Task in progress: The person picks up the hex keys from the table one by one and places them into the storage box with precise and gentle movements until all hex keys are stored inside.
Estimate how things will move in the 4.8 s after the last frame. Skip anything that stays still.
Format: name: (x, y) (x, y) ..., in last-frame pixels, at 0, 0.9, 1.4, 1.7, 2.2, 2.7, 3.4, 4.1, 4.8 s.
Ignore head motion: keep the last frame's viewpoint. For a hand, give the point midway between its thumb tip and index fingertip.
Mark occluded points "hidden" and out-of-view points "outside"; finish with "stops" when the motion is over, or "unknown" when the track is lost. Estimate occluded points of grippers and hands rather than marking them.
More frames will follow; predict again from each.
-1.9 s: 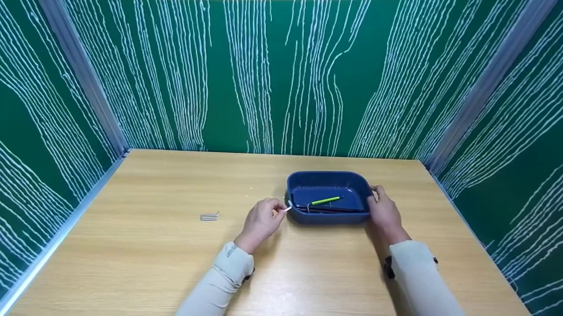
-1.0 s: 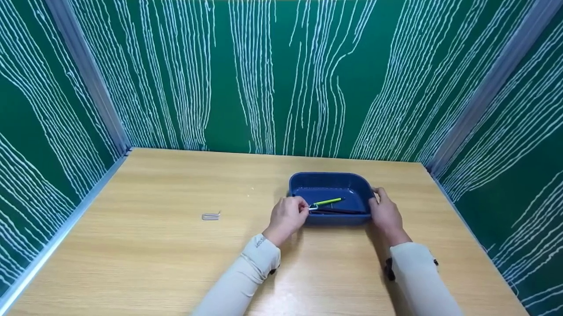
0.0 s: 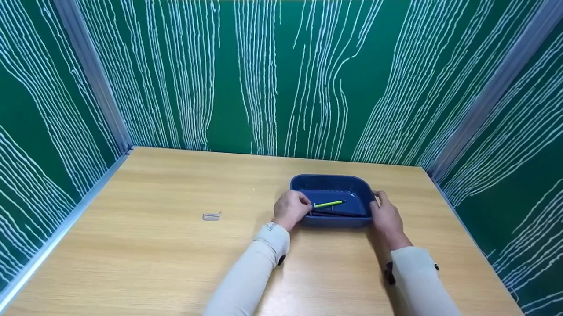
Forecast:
left hand: (322, 205) (324, 204) (321, 203) (309, 195) (278, 189) (267, 194) (237, 202) (224, 207) (221, 211)

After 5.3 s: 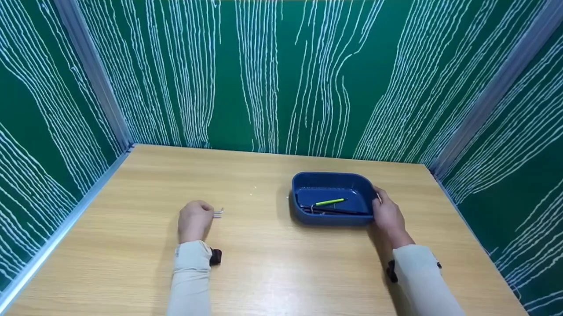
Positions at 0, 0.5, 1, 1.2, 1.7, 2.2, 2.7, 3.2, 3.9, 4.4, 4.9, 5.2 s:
small silver hex key: (216, 212) (215, 211) (215, 211) (215, 210) (215, 201) (220, 197) (224, 196) (231, 192) (239, 195) (243, 193) (252, 194) (255, 196)
left hand: (223, 209) (223, 208) (223, 209) (223, 207) (223, 200) (228, 194) (231, 193) (238, 191) (245, 192) (252, 191) (260, 191) (262, 192)

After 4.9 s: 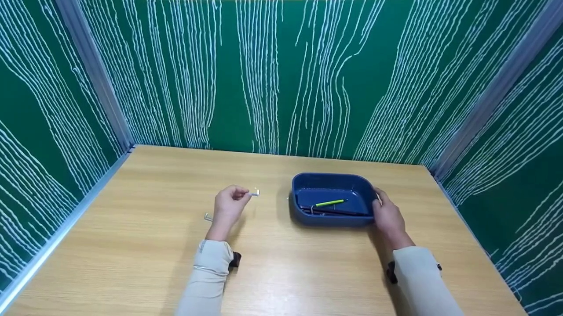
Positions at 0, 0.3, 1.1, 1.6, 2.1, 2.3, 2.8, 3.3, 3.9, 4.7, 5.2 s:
small silver hex key: (252, 194) (255, 196) (271, 193) (285, 193) (297, 199) (301, 201) (309, 207) (312, 207) stops
left hand: (260, 192) (262, 192) (278, 192) (293, 189) (305, 195) (310, 197) (316, 202) (319, 202) (320, 203) stops

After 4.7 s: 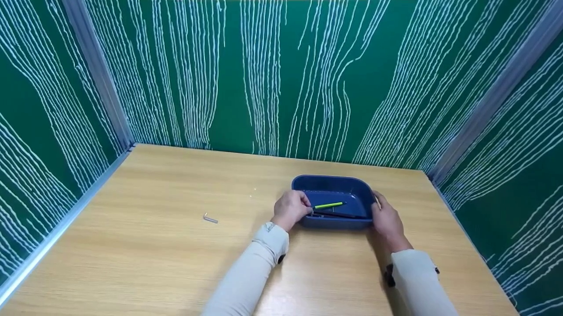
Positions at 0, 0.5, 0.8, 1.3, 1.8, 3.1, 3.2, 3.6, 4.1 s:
left hand: (322, 207) (322, 207) (322, 207) (321, 206) (322, 205) (322, 201) (321, 201) (317, 196) (307, 189)

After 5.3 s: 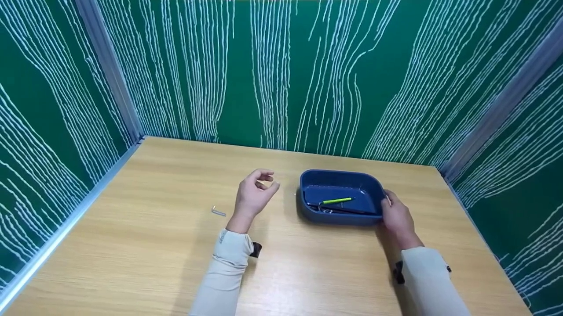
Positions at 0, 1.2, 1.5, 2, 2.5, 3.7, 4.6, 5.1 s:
small silver hex key: (218, 212) (218, 212) (218, 212) (218, 212) (218, 212) (221, 212) (220, 210) (220, 201)
left hand: (288, 176) (255, 175) (250, 178) (245, 181) (236, 190) (230, 211) (225, 208) (227, 200)

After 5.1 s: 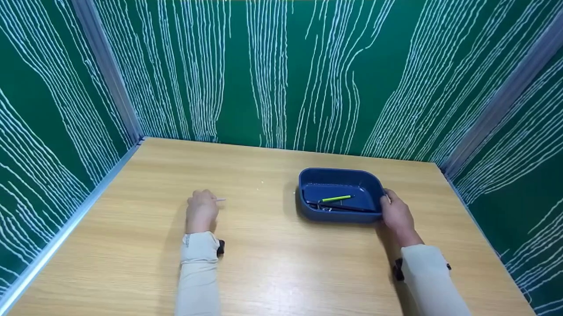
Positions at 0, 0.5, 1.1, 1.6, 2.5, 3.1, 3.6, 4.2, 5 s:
small silver hex key: (219, 200) (224, 188) (234, 179) (251, 184) (255, 181) (262, 183) (279, 187) (305, 194) (323, 201)
left hand: (226, 200) (233, 186) (244, 177) (260, 180) (263, 180) (272, 180) (287, 184) (312, 190) (330, 197)

